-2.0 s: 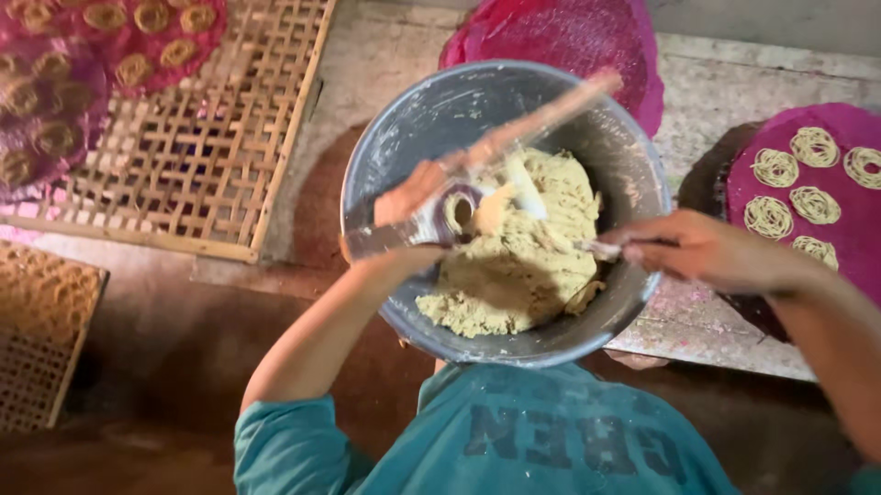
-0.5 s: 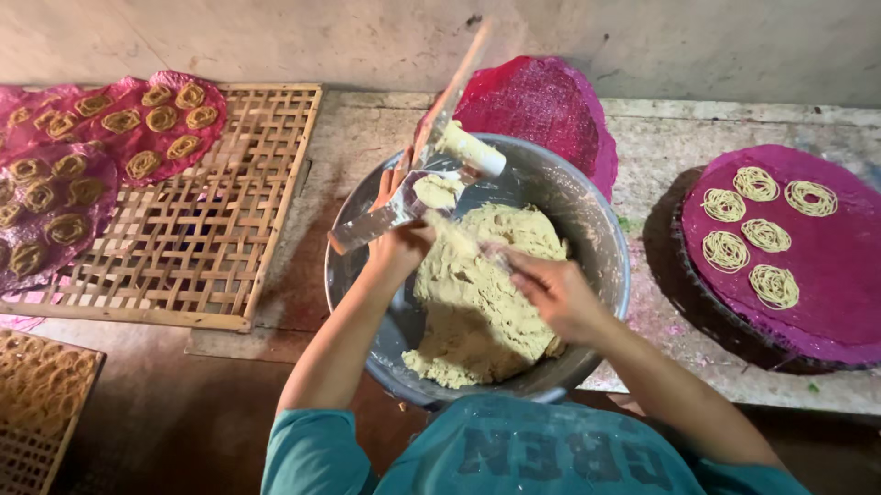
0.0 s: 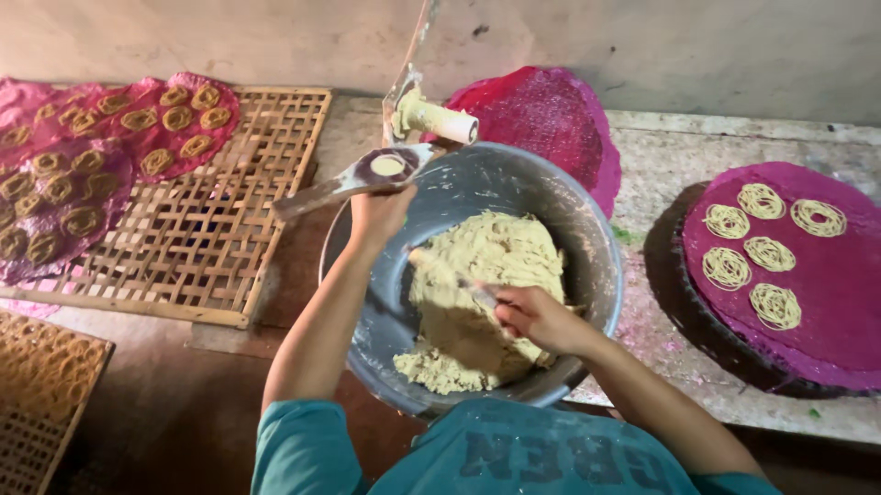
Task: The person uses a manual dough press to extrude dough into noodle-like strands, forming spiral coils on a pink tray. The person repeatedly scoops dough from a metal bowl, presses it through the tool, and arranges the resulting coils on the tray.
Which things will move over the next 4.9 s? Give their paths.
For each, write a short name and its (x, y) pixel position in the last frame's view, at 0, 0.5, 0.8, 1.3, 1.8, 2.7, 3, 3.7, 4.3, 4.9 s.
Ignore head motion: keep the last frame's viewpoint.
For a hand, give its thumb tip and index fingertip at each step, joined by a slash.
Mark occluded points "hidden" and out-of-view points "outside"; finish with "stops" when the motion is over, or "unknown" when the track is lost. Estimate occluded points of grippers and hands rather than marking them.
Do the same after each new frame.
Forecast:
wooden hand dough press: (392, 154) (703, 299) (790, 364) (840, 294) outside (734, 256) (742, 260) (727, 243) (745, 291) (878, 310)
metal knife: (465, 283) (417, 311) (387, 328) stops
dark pink mesh sheet with dough coils: (787, 261) (787, 261) (787, 261) (787, 261) (704, 264) (735, 253) (735, 253) (735, 253) (735, 253) (746, 253)
round black basket tray: (787, 279) (787, 279) (787, 279) (787, 279) (708, 276) (730, 265) (730, 265) (730, 265) (730, 265) (749, 264)
bright magenta mesh sheet: (793, 272) (793, 272) (793, 272) (793, 272) (714, 270) (735, 257) (735, 257) (735, 257) (735, 257) (752, 260)
left hand: (414, 185)/(407, 170) (634, 332)/(644, 302) (757, 363)/(762, 347) (802, 325)/(803, 282) (626, 279)/(616, 245) (657, 194)/(677, 201) (663, 200)/(682, 205) (651, 181)/(676, 189) (670, 277)/(683, 302) (669, 289)/(680, 267)
right hand: (495, 308)/(479, 279) (855, 281)/outside (863, 396)/outside outside/(846, 340) outside (785, 286)/(777, 333) (794, 284)/(799, 332) (778, 275)/(783, 310) (817, 319)/(788, 354) outside/(830, 341)

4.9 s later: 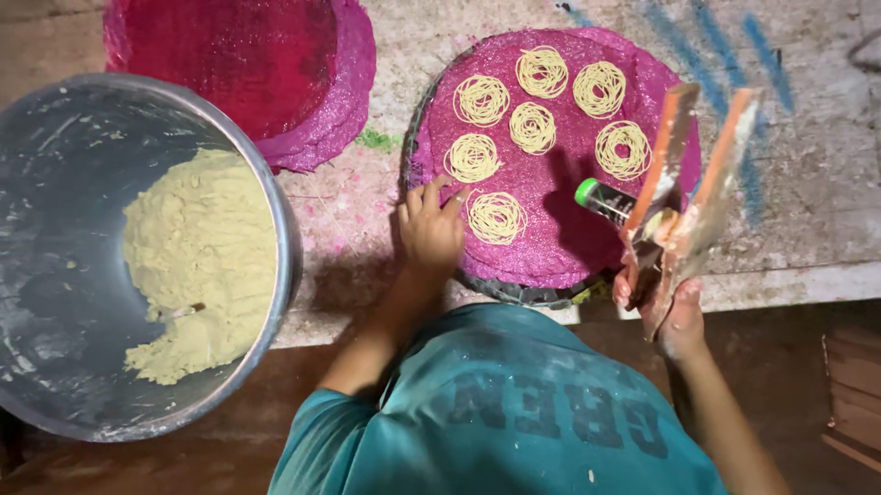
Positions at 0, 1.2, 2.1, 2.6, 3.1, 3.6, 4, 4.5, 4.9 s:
wooden hand dough press: (674, 220) (590, 160) (579, 149) (564, 142) (595, 151) (707, 179) (768, 164) (569, 169) (532, 169)
dark pink mesh sheet with dough coils: (548, 148) (547, 143) (547, 143) (547, 143) (547, 143) (547, 145) (537, 142) (529, 136) (529, 136)
round black basket tray: (546, 168) (536, 163) (536, 163) (536, 163) (536, 163) (539, 161) (525, 160) (517, 148) (517, 148)
bright magenta mesh sheet: (553, 158) (544, 151) (544, 151) (544, 151) (544, 151) (545, 152) (536, 152) (524, 141) (524, 141)
left hand: (456, 220)/(466, 187) (497, 53)/(530, 77) (485, 62)/(513, 84) (478, 53)/(508, 74) (529, 202)/(522, 142) (444, 168)/(413, 115) (408, 179)/(399, 142) (488, 95)/(515, 74) (450, 82)/(462, 110)
right hand: (706, 286)/(628, 255) (649, 183)/(637, 239) (638, 169)/(642, 219) (618, 179)/(620, 223) (644, 195)/(627, 224) (769, 223)/(690, 239) (822, 203)/(721, 217) (636, 190)/(614, 242) (583, 186)/(589, 230)

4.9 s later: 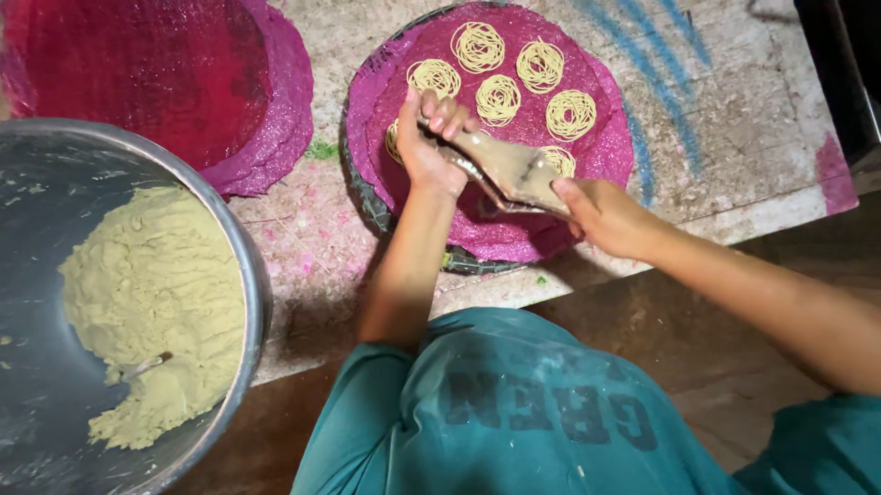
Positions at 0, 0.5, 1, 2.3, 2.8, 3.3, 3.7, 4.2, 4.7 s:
wooden hand dough press: (509, 172) (495, 163) (510, 157) (524, 422) (425, 377) outside outside outside outside
metal knife: (145, 364) (145, 364) (145, 364) (145, 364) (145, 364) (102, 394) (66, 418) (106, 347) (176, 405)
left hand: (411, 93)/(427, 121) (403, 90)/(412, 114) (413, 74)/(426, 98) (547, 387)/(548, 360) (346, 350)/(351, 328) (4, 493)/(13, 457) outside outside outside
right hand: (564, 182)/(574, 224) (552, 174)/(563, 209) (562, 163)/(574, 195) (632, 414)/(629, 324) (632, 429)/(648, 372) outside (84, 435)/(95, 413) (90, 373)/(66, 357) (170, 434)/(164, 427)

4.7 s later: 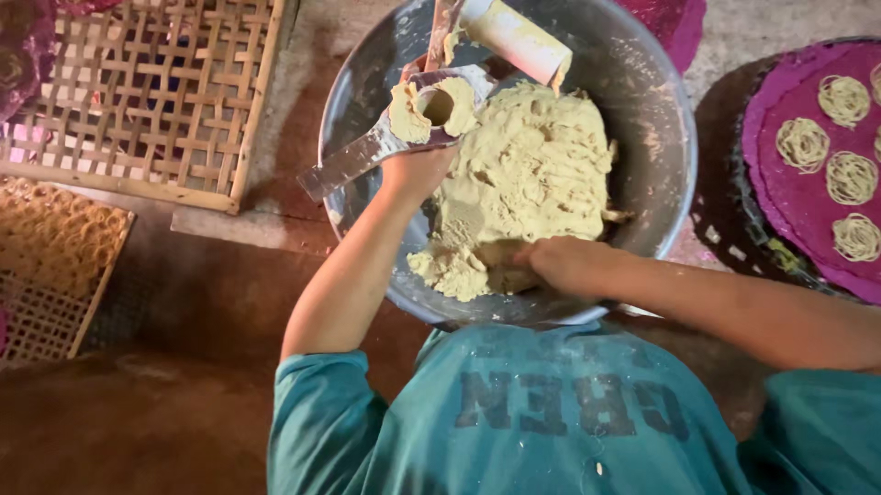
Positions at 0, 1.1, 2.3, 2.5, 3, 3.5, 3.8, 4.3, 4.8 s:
wooden hand dough press: (434, 99) (504, 148) (625, 39) (633, 31) (611, 12) (536, 5) (807, 139) outside outside
metal knife: (520, 258) (634, 193) (650, 146) (667, 155) (656, 128) (535, 236) stops
left hand: (464, 113)/(435, 63) (525, 188)/(536, 139) (618, 73)/outside (642, 80)/outside (557, 50)/outside (535, 77)/(559, 48) (750, 230)/(799, 204) outside outside
right hand: (538, 273)/(518, 269) (736, 252)/(698, 205) (672, 190)/(691, 132) (690, 199)/(701, 160) (684, 174)/(683, 130) (617, 251)/(613, 185) outside outside outside

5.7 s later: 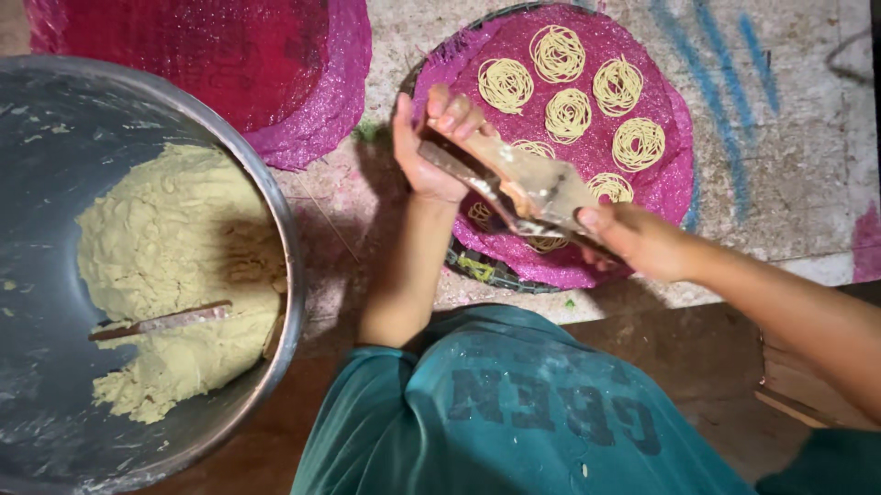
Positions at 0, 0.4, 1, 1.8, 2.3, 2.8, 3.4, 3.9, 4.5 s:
wooden hand dough press: (520, 186) (497, 181) (505, 194) (597, 176) (744, 222) (799, 213) (842, 226) stops
round black basket tray: (553, 151) (553, 151) (553, 151) (553, 151) (571, 159) (627, 166) stops
left hand: (399, 94)/(431, 118) (362, 82)/(403, 108) (368, 83)/(414, 105) (469, 243)/(481, 195) (462, 254)/(480, 224) (461, 205)/(474, 182) (496, 192)/(502, 181) (501, 195)/(502, 183) (500, 189)/(493, 187)
right hand: (588, 210)/(595, 254) (564, 207)/(578, 249) (571, 216)/(580, 258) (637, 236)/(587, 248) (731, 287)/(661, 252) (745, 263)/(741, 262) (755, 279)/(742, 279) (755, 277)/(735, 280) (746, 274)/(730, 275)

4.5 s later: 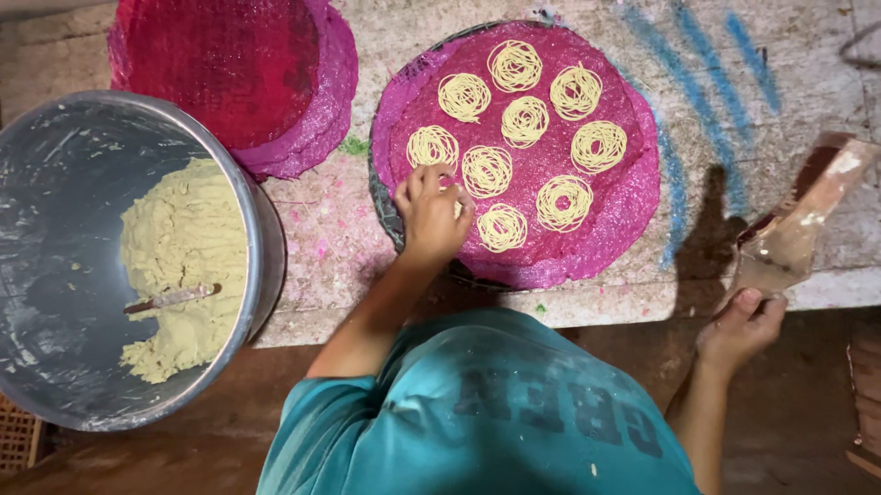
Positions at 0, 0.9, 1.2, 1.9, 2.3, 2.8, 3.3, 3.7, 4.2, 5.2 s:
wooden hand dough press: (796, 223) (680, 237) (685, 239) (685, 239) (685, 239) (707, 219) (733, 180) (430, 158) (367, 150) (349, 140)
dark pink mesh sheet with dough coils: (518, 148) (529, 155) (532, 153) (530, 122) outside (739, 48) stops
left hand: (466, 206)/(461, 205) (416, 179)/(400, 173) (418, 162)/(407, 150) (423, 82)/(436, 39) outside (447, 32)/outside (431, 183)/(389, 151) (353, 94)/(417, 80) (338, 101)/(361, 121) (323, 94)/(344, 112)
right hand: (752, 293)/(745, 297) (705, 242)/(745, 237) (652, 140)/(663, 136) (706, 68)/(711, 71) outside (651, 276)/(719, 239) (710, 241)/(733, 238) (567, 220)/(549, 258) (477, 188)/(499, 225) (466, 172)/(484, 197)

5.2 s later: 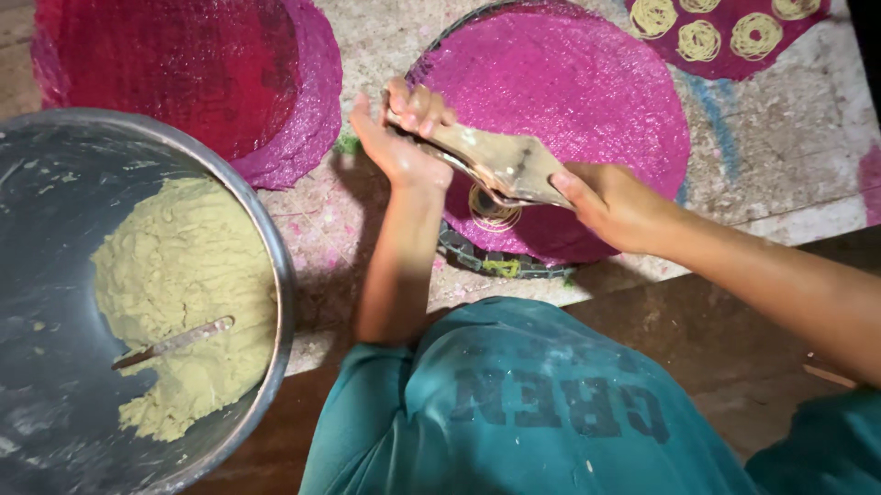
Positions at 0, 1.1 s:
wooden hand dough press: (496, 165) (602, 126)
left hand: (363, 95)/(398, 116) (492, 163)/(487, 127)
right hand: (559, 175)/(562, 196) (639, 159)/(617, 173)

